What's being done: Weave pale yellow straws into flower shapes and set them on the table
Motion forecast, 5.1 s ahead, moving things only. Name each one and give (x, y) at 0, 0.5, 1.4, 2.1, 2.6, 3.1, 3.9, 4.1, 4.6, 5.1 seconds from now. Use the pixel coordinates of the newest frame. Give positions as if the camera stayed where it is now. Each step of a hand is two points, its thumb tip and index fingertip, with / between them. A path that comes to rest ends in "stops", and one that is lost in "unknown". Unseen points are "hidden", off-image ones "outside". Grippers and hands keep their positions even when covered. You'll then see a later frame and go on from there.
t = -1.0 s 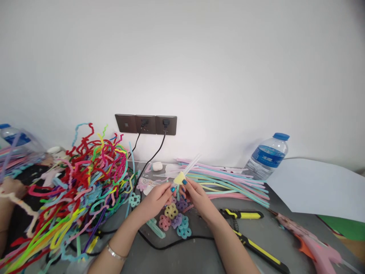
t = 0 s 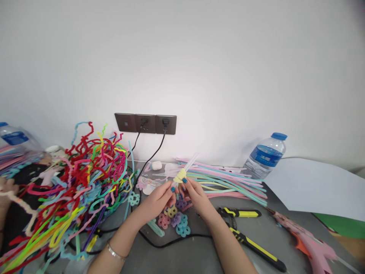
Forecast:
pale yellow pipe cleaner: (180, 177) (176, 181) (177, 181) (176, 180) (176, 179) (183, 174) (211, 165) (221, 165) (182, 175) (174, 183)
translucent white stick: (185, 170) (183, 172) (184, 173) (182, 171) (180, 171) (183, 174) (191, 185) (184, 184) hidden hidden
right hand: (183, 178)/(183, 191) (179, 185)/(178, 194) (176, 186)/(179, 196) (172, 186)/(171, 191) (172, 185)/(168, 185) (182, 177)/(181, 186) (210, 167)/(206, 179) (218, 166)/(215, 178) (182, 178)/(184, 190) (174, 187)/(179, 201)

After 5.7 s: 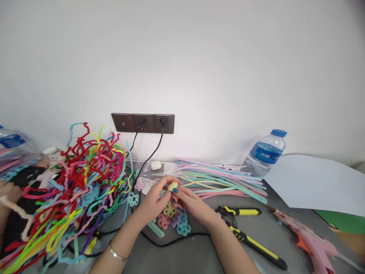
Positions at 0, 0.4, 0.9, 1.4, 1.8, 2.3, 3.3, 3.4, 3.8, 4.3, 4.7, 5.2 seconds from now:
pale yellow pipe cleaner: (173, 186) (172, 187) (171, 190) (172, 186) (170, 191) (163, 187) (165, 190) (167, 193) (168, 194) (169, 193) (170, 194) (168, 191)
left hand: (170, 191)/(179, 183) (171, 191)/(178, 187) (169, 193)/(174, 190) (170, 189)/(175, 182) (172, 182)/(177, 186) (161, 174)/(166, 180) (165, 176)/(168, 184) (166, 177)/(171, 185) (168, 180)/(173, 189) (168, 180)/(176, 184) (170, 181)/(177, 182) (166, 179)/(171, 181)
right hand: (173, 188)/(176, 201) (174, 188)/(178, 200) (175, 188)/(180, 202) (174, 188)/(175, 198) (169, 189)/(172, 201) (169, 192)/(168, 189) (171, 189)/(170, 191) (172, 187)/(170, 191) (172, 190)/(173, 193) (173, 183)/(173, 187) stops

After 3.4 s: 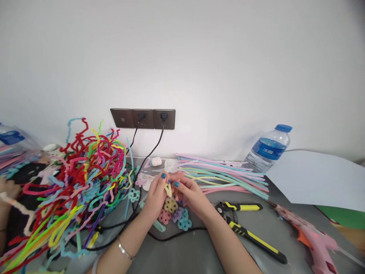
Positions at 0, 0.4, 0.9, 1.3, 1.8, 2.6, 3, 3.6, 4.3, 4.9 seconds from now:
pale yellow pipe cleaner: (168, 189) (169, 190) (169, 189) (171, 190) (169, 187) (174, 181) (175, 177) (175, 179) stops
left hand: (167, 173)/(171, 181) (168, 176)/(174, 185) (169, 176)/(177, 180) (170, 177)/(178, 178) (167, 175)/(171, 177) (172, 177)/(175, 184) (171, 177)/(169, 174) (172, 180)/(170, 180) (172, 183)/(178, 177) (173, 181)/(172, 179)
right hand: (173, 183)/(171, 187) (173, 186)/(174, 189) (174, 179)/(174, 183) (176, 180)/(173, 181) (174, 181)/(174, 184) (182, 173)/(181, 177) (180, 175)/(184, 178) (178, 178)/(182, 184) (178, 178)/(182, 183) (179, 176)/(184, 180)

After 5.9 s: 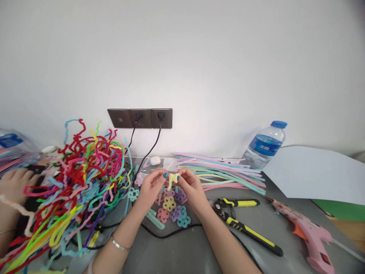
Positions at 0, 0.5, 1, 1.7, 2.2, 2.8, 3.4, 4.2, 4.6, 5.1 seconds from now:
pale yellow pipe cleaner: (172, 179) (174, 176) (174, 176) (173, 179) (172, 179) (175, 178) (174, 176) (174, 179) (181, 181) (171, 172)
left hand: (168, 175)/(169, 179) (171, 180)/(170, 178) (172, 180)/(173, 176) (170, 179)/(169, 177) (168, 180)/(170, 178) (168, 178)/(170, 179) (165, 176)/(165, 176) (170, 182)/(171, 183) (173, 187)/(176, 188) (167, 180)/(168, 179)
right hand: (177, 175)/(178, 178) (178, 174)/(179, 177) (178, 175)/(181, 179) (176, 176)/(179, 180) (175, 177)/(175, 176) (174, 178)/(172, 176) (175, 177)/(174, 171) (179, 174)/(178, 170) (180, 174)/(177, 173) (176, 177)/(176, 173)

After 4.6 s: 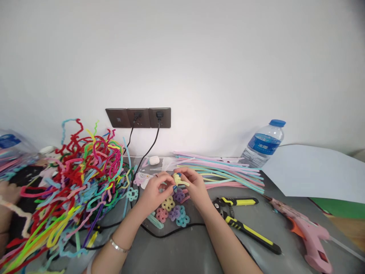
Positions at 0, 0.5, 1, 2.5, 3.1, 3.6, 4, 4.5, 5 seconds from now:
pale yellow pipe cleaner: (179, 180) (170, 172) (172, 174) (172, 176) (174, 179) (171, 181) (167, 180) stops
left hand: (171, 186)/(175, 187) (166, 179)/(166, 179) (171, 183)/(173, 186) (174, 183)/(175, 180) (174, 181)/(171, 181) (173, 180)/(170, 180) (171, 180)/(169, 179) (172, 179)/(171, 179) (169, 175)/(166, 175)
right hand: (179, 173)/(175, 173) (175, 177)/(175, 172) (173, 177)/(173, 175) (177, 178)/(173, 175) (180, 177)/(177, 175) (179, 178)/(174, 180) (177, 180)/(171, 183) (174, 179)/(173, 180) (175, 177)/(173, 179)

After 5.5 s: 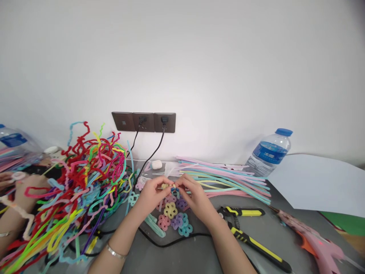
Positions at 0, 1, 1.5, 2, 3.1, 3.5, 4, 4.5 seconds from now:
pale yellow pipe cleaner: (170, 186) (174, 180) (177, 182) (176, 181) (177, 181) (176, 182) (178, 182) (179, 182)
left hand: (172, 188)/(173, 186) (166, 181)/(168, 180) (170, 185)/(172, 184) (170, 183)/(173, 182) (171, 183)/(173, 181) (172, 181)/(173, 180) (172, 182)/(172, 179) (172, 185)/(174, 184)
right hand: (179, 187)/(175, 190) (180, 181)/(177, 184) (181, 180)/(179, 182) (180, 180)/(179, 181) (182, 180)/(181, 183) stops

